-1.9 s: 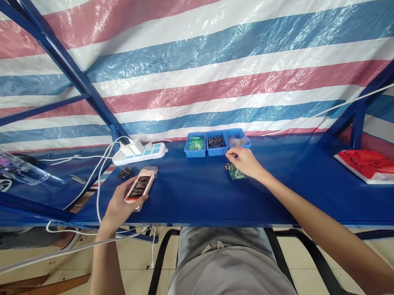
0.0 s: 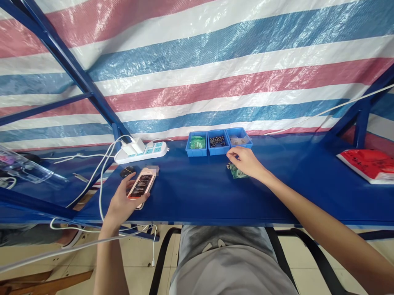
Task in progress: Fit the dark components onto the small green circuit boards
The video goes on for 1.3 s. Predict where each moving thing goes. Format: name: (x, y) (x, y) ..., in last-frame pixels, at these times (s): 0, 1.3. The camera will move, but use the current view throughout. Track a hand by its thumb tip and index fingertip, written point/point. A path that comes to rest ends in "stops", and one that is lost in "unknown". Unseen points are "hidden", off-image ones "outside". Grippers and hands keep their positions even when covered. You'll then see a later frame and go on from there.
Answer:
left hand: (149, 192)/(135, 174) (150, 188)/(146, 174)

